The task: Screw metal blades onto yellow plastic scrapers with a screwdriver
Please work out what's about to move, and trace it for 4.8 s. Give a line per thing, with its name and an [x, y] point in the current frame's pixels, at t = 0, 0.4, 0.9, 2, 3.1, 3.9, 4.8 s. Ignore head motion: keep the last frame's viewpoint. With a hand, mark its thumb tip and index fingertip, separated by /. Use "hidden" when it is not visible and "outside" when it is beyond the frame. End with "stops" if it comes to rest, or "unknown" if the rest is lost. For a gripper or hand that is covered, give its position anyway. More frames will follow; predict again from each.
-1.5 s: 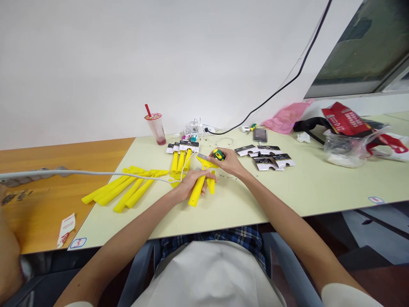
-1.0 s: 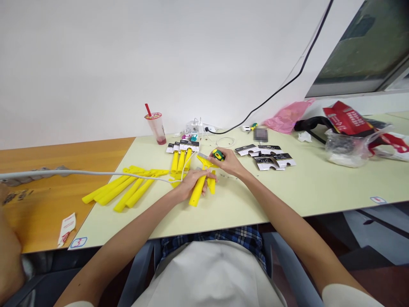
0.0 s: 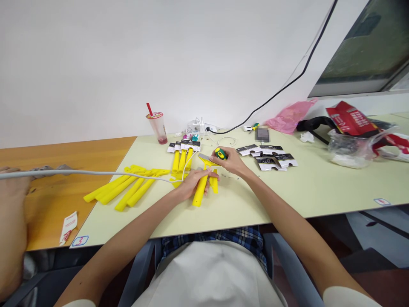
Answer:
green and yellow screwdriver: [222, 154] [222, 155] [222, 156] [218, 162] [217, 164] [222, 156] [219, 157]
yellow plastic scraper: [201, 186] [201, 185] [202, 186] [189, 183] [190, 181] [194, 187] [195, 186]
yellow plastic clamp plate: [208, 162] [208, 162] [208, 162] [201, 164] [200, 161] [203, 156] [199, 158]
left hand: [214, 167]/[219, 177] [214, 167]/[218, 178] [210, 162]/[218, 178] [197, 153]/[203, 162] [192, 153]/[197, 160] [203, 157]/[206, 166] [200, 161]/[204, 169]
right hand: [208, 158]/[214, 159] [208, 159]/[213, 161] [207, 159]/[212, 160] [210, 167]/[201, 159] [203, 167]/[204, 166] [207, 157]/[210, 159] [204, 159]/[210, 162]

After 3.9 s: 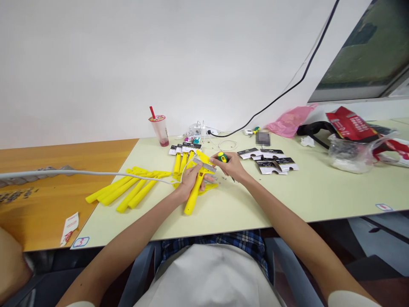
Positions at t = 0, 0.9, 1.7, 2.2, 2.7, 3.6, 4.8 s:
left hand: [205, 160]/[207, 169] [201, 163]/[205, 172] [205, 159]/[205, 170] [208, 163]/[206, 168] [209, 164]/[206, 168] [209, 164]/[207, 171] [211, 167]/[209, 175]

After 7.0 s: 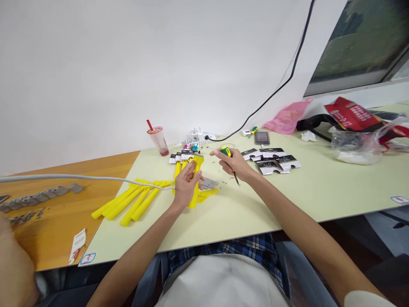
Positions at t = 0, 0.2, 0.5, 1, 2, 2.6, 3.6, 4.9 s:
green and yellow screwdriver: [228, 156] [234, 152] [236, 160] [242, 174] [240, 165] [221, 171] [218, 170] [221, 172]
yellow plastic scraper: [195, 182] [196, 184] [197, 176] [200, 186] [203, 190] stops
yellow plastic clamp plate: [198, 161] [201, 162] [212, 166] [212, 180] [215, 184] [217, 189] stops
metal scraper blade: hidden hidden [215, 164] [216, 179] [219, 183] [222, 190] stops
left hand: [202, 170]/[197, 158] [204, 171]/[200, 160] [204, 180]/[215, 169] [199, 191]/[212, 185] [199, 194]/[215, 189] [201, 196]/[214, 191] stops
right hand: [213, 152]/[213, 156] [217, 149]/[221, 152] [230, 172]/[232, 168] [243, 188]/[243, 184] [233, 171]/[237, 172] [211, 179]/[213, 179] [209, 183]/[210, 180] [211, 181]/[210, 177]

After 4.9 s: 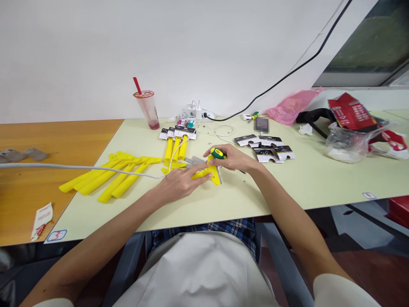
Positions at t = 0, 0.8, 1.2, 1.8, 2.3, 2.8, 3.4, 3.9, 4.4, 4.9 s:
green and yellow screwdriver: [219, 154] [257, 172] [249, 170] [243, 167] [233, 162] [216, 169] [224, 165] [222, 164] [224, 158] [224, 158]
yellow plastic clamp plate: [213, 172] [214, 170] [214, 168] [212, 165] [212, 165] [207, 163] [208, 165] stops
metal scraper blade: [219, 173] [219, 169] [218, 167] [216, 164] [217, 164] [210, 159] [212, 161] stops
right hand: [207, 163]/[205, 158] [249, 182]/[253, 181] [244, 180]/[250, 177] [242, 176]/[251, 173] [227, 167]/[230, 166] [212, 172]/[212, 173] [214, 172]/[217, 167] [209, 173]/[211, 158] [212, 163]/[210, 156] [213, 163]/[211, 153]

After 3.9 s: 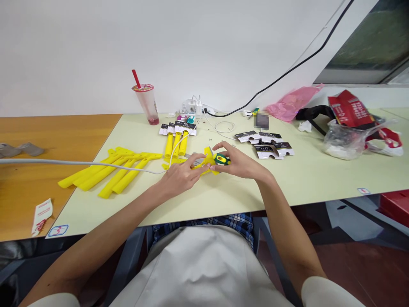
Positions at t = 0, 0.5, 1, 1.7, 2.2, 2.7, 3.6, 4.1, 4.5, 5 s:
green and yellow screwdriver: [223, 159] [225, 154] [225, 154] [273, 133] [265, 133] [259, 135] [256, 136] [265, 128] [250, 132] [244, 134]
yellow plastic scraper: [195, 169] [197, 167] [197, 166] [187, 166] [194, 171] [194, 173] [196, 174] [200, 178] stops
yellow plastic clamp plate: [210, 160] [211, 161] [211, 160] [208, 140] [216, 152] [217, 151] [219, 155] [224, 163] [226, 166] [226, 166]
metal scraper blade: [213, 157] [215, 156] [215, 155] [211, 135] [220, 148] [220, 147] [223, 151] [228, 160] [229, 164] [230, 164]
left hand: [197, 171]/[210, 166] [198, 171]/[210, 167] [194, 170]/[210, 167] [202, 149]/[201, 141] [209, 159]/[211, 150] [208, 161]/[205, 151] [211, 164]/[208, 154] [215, 167]/[214, 161] [216, 170]/[215, 164] [217, 171]/[216, 164]
right hand: [210, 169]/[212, 153] [213, 159]/[211, 152] [214, 159]/[211, 149] [262, 141]/[265, 145] [257, 128]/[258, 127] [253, 133]/[260, 126] [248, 135]/[256, 128] [261, 124]/[269, 119] [246, 134]/[251, 121] [239, 136]/[245, 124]

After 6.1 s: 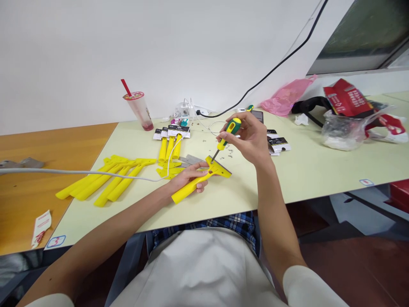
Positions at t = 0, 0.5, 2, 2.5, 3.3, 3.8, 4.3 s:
yellow plastic scraper: [193, 184] [193, 184] [185, 175] [185, 176] [187, 178] stops
yellow plastic clamp plate: [219, 168] [219, 169] [204, 153] [207, 154] [207, 156] stops
metal scraper blade: [221, 165] [221, 166] [207, 149] [208, 151] [209, 153] stops
left hand: [210, 174]/[209, 166] [210, 175]/[209, 167] [197, 158]/[199, 151] [198, 161]/[199, 154] [200, 162]/[199, 156] stops
right hand: [221, 137]/[228, 124] [220, 140]/[226, 125] [218, 141]/[240, 128] stops

